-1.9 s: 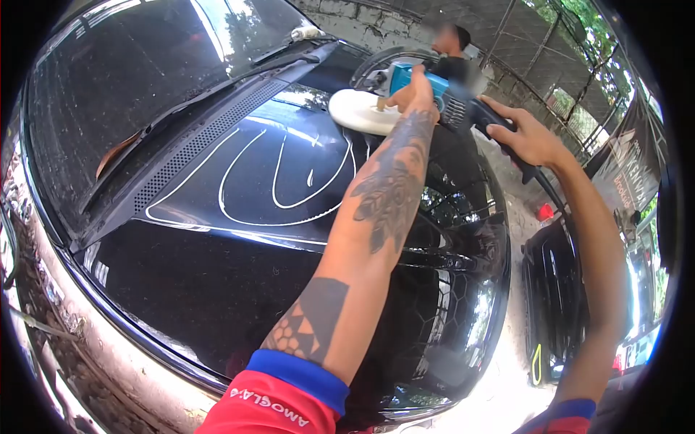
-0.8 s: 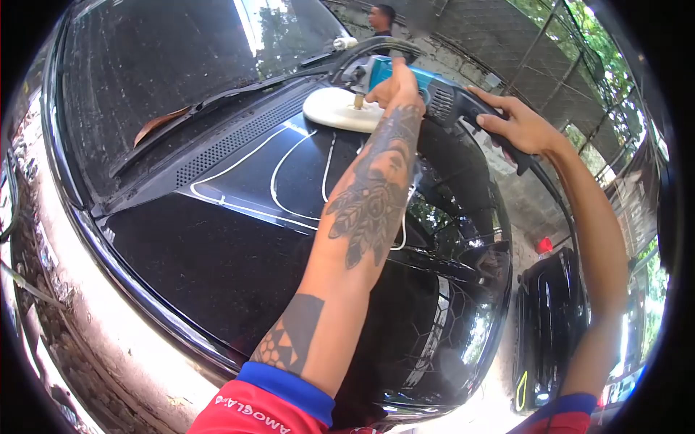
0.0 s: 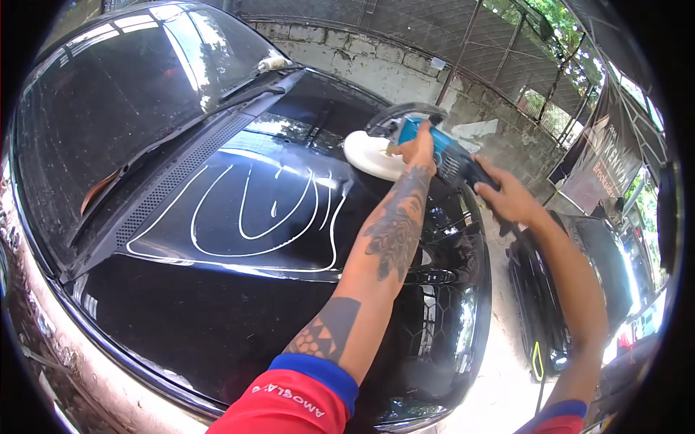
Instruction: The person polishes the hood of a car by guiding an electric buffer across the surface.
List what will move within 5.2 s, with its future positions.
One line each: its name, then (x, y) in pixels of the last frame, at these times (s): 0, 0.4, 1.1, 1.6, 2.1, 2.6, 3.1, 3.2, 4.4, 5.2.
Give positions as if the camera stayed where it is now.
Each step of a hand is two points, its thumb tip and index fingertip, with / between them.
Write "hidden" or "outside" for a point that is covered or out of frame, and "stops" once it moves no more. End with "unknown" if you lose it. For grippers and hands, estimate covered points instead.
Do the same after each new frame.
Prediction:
blue and black electric buffer with white pad: (437, 146) (426, 154) (336, 118) (400, 140) (431, 147) (351, 96) (343, 91) (344, 90) (402, 126) (329, 90)
left hand: (424, 122)/(404, 151) (422, 133)/(401, 146) (327, 95)/(306, 119) (392, 116)/(364, 137) (427, 125)/(400, 145) (346, 76)/(323, 105) (326, 68)/(313, 98) (327, 69)/(311, 104) (399, 107)/(391, 122) (325, 73)/(323, 87)
right hand: (478, 190)/(476, 163) (449, 203)/(458, 171) (373, 162)/(375, 123) (427, 190)/(431, 153) (459, 188)/(462, 162) (381, 122)/(379, 101) (386, 108)/(376, 86) (393, 106)/(383, 82) (426, 165)/(431, 137) (358, 112)/(360, 90)

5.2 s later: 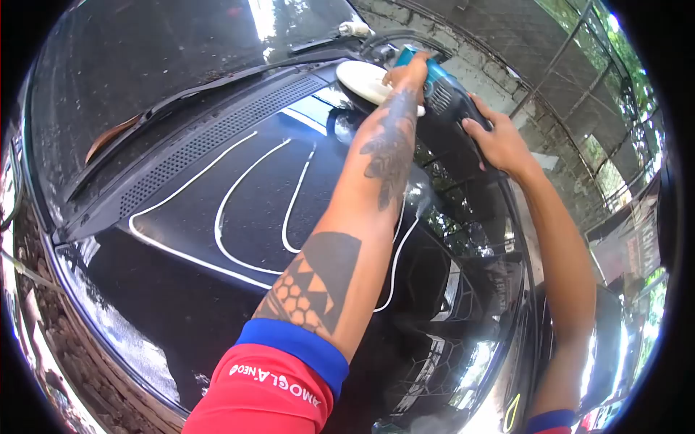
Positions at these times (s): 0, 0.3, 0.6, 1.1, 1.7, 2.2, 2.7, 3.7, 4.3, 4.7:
blue and black electric buffer with white pad: (429, 79) (443, 98) (443, 107) (448, 110) (527, 198) (529, 219) (482, 148) (447, 128) (532, 225) (532, 213)
left hand: (426, 58)/(417, 73) (434, 66)/(394, 96) (431, 68)/(376, 108) (424, 61)/(401, 95) (521, 165)/(483, 164) (528, 192)/(501, 193) (478, 118)/(462, 129) (443, 91)/(412, 106) (534, 200)/(509, 198) (536, 189)/(505, 188)
right hand: (466, 122)/(470, 95) (494, 165)/(494, 123) (512, 189)/(508, 135) (529, 187)/(516, 130) (547, 265)/(554, 232) (535, 281)/(551, 254) (499, 218)/(518, 182) (478, 213)/(489, 171) (536, 288)/(551, 262) (538, 266)/(552, 244)

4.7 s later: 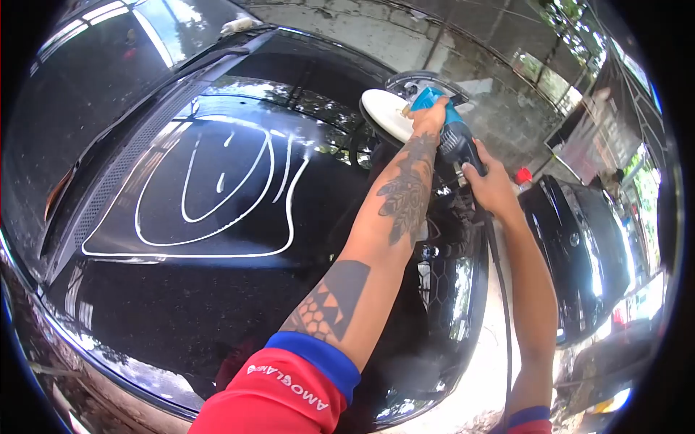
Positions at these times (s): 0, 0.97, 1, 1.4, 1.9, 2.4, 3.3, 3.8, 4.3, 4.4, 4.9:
blue and black electric buffer with white pad: (446, 120) (312, 51) (318, 51) (427, 100) (468, 139) (384, 72) (301, 44) (416, 85) (484, 151) (482, 150) (391, 84)
left hand: (445, 98)/(417, 111) (306, 32)/(262, 74) (311, 33)/(267, 74) (423, 82)/(372, 96) (472, 125)/(430, 124) (395, 62)/(374, 74) (310, 29)/(275, 47) (426, 80)/(385, 78) (494, 149)/(457, 135) (492, 147)/(455, 132) (403, 80)/(360, 77)
right hand: (468, 166)/(478, 141) (362, 75)/(353, 44) (367, 76)/(358, 45) (457, 145)/(457, 113) (483, 183)/(493, 159) (401, 97)/(413, 83) (337, 61)/(344, 41) (444, 118)/(447, 100) (500, 192)/(507, 174) (497, 195)/(506, 177) (415, 128)/(428, 107)

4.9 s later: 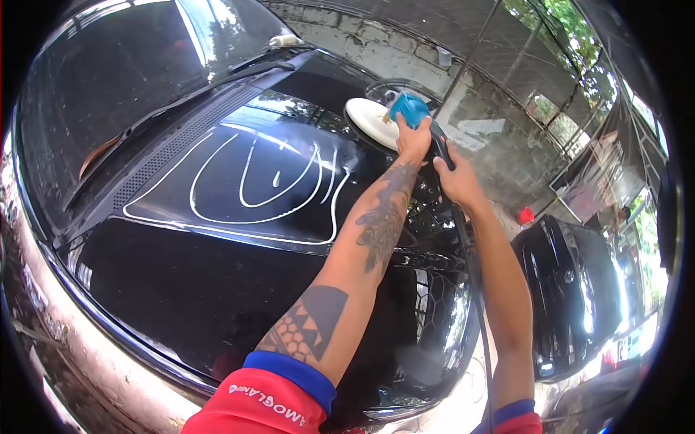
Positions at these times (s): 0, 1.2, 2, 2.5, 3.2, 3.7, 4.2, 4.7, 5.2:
blue and black electric buffer with white pad: (420, 120) (457, 162) (363, 103) (297, 122) (244, 179) (237, 193) (443, 241) (469, 248) (385, 219)
left hand: (430, 118)/(394, 110) (462, 143)/(445, 151) (357, 78)/(314, 111) (278, 85)/(242, 134) (207, 119)/(191, 184) (175, 113)/(188, 184) (408, 173)/(350, 222) (459, 204)/(417, 209) (358, 161)/(342, 164)
right hand: (437, 159)/(448, 143) (480, 214)/(490, 189) (418, 166)/(412, 120) (385, 213)/(364, 134) (398, 304)/(355, 187) (429, 322)/(368, 156) (539, 317)/(530, 240) (501, 341)/(518, 293) (436, 333)/(449, 272)

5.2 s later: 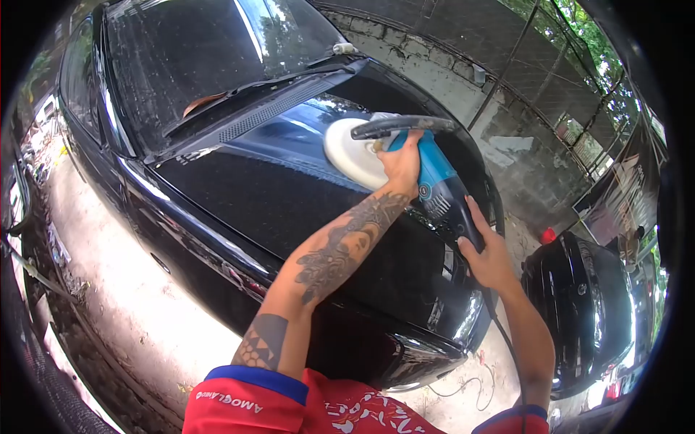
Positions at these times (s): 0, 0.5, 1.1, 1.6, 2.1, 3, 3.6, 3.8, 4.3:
blue and black electric buffer with white pad: (428, 168) (374, 134) (459, 168) (379, 120) (403, 162) (335, 142) (308, 136) (329, 147) (380, 165)
left hand: (411, 135)/(398, 139) (363, 99)/(376, 110) (462, 142)/(465, 156) (384, 93)/(387, 114) (399, 122)/(392, 139) (363, 109)/(365, 134) (336, 100)/(345, 126) (362, 113)/(369, 132) unknown
right hand: (463, 242)/(469, 196) (397, 214)/(407, 169) (470, 198)/(478, 195) (386, 137)/(378, 150) (410, 196)/(388, 206) (302, 165)/(307, 186) (213, 167)/(267, 173) (234, 172)/(287, 181) (292, 185)/(336, 194)

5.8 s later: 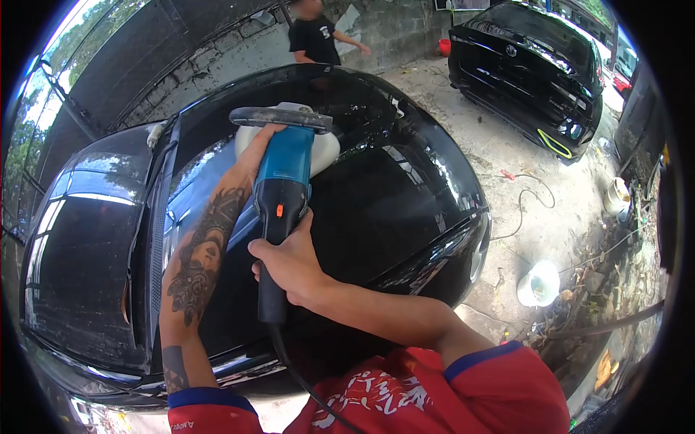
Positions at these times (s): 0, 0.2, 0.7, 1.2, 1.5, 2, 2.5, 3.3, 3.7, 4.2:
blue and black electric buffer with white pad: (285, 162) (264, 181) (204, 240) (207, 238) (247, 199) (298, 154) (299, 154) (192, 231) (223, 202) (283, 159)
right hand: (253, 244)/(285, 210) (239, 268)/(269, 228) (209, 332)/(232, 280) (210, 330)/(226, 279) (235, 293)/(255, 245) (274, 232)/(298, 203) (276, 232)/(300, 200) (214, 324)/(227, 271) (227, 297)/(245, 249) (267, 242)/(282, 211)

